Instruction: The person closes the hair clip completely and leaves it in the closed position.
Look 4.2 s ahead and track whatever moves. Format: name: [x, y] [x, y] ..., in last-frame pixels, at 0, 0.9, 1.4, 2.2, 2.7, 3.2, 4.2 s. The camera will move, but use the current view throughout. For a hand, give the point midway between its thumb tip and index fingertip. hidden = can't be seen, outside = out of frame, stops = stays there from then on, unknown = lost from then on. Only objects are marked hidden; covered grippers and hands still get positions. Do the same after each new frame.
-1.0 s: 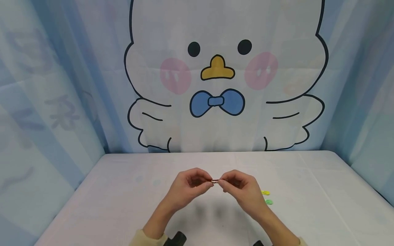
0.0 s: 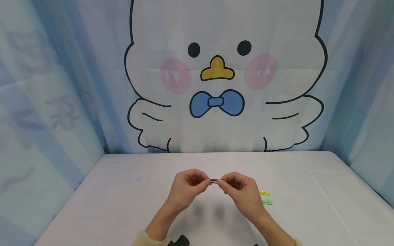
red snap hair clip: [214, 180] [215, 180] [216, 181] [216, 183] [215, 182] [216, 182] [231, 184]
left hand: [211, 180] [212, 180] [211, 179] [210, 180] [208, 178] [197, 179] [189, 186]
right hand: [219, 181] [220, 181] [218, 181] [217, 184] [217, 183] [219, 184] [234, 186]

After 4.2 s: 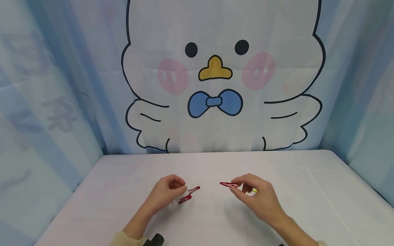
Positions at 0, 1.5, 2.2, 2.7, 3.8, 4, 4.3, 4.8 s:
red snap hair clip: [229, 184] [252, 197] [265, 205] [267, 206] [268, 210] stops
left hand: [187, 186] [187, 197] [186, 199] [186, 199] [184, 202] [184, 202] [185, 202] [186, 196]
right hand: [232, 186] [254, 197] [267, 203] [269, 205] [268, 207] [268, 206] [269, 202] [264, 190]

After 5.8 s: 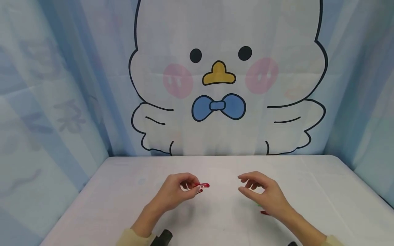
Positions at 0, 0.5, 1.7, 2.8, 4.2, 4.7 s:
red snap hair clip: [202, 185] [206, 182] [212, 185] [215, 184] stops
left hand: [200, 187] [205, 183] [211, 185] stops
right hand: [240, 183] [227, 181] [219, 183] stops

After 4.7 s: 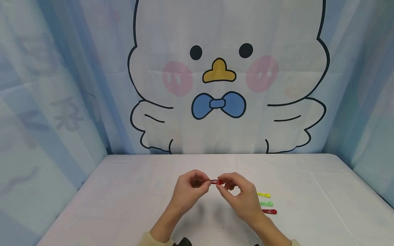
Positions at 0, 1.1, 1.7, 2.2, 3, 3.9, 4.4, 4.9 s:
red snap hair clip: [216, 182] [217, 181] [225, 177] [234, 175] [238, 181] [240, 190] stops
left hand: [211, 181] [207, 178] [198, 179] [198, 187] [197, 190] [195, 193] [194, 191] [196, 187]
right hand: [219, 182] [221, 182] [228, 177] [236, 176] [240, 182] [242, 190] stops

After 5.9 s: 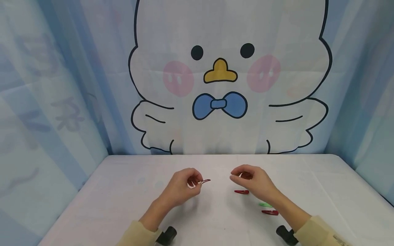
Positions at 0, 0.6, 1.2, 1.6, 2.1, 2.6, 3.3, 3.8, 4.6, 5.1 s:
red snap hair clip: [204, 181] [208, 180] [210, 183] [212, 183] [217, 183] [217, 188] [215, 191] [215, 188] stops
left hand: [202, 183] [206, 180] [209, 183] [211, 183] [213, 184] [212, 188] [211, 190] [212, 188] stops
right hand: [232, 176] [221, 181] [216, 184] [218, 184] [221, 184] [220, 189] [219, 192] [221, 189] stops

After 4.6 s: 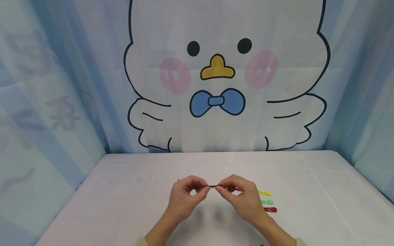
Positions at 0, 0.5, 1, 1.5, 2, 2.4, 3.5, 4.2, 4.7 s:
red snap hair clip: [212, 186] [212, 185] [212, 185] [214, 184] [214, 186] [215, 187] [221, 184] [231, 182] [235, 182]
left hand: [209, 186] [209, 185] [209, 185] [208, 184] [208, 184] [209, 185] [192, 177] [184, 178] [184, 179]
right hand: [218, 187] [217, 186] [217, 185] [217, 185] [216, 186] [216, 187] [226, 185] [235, 183] [240, 183]

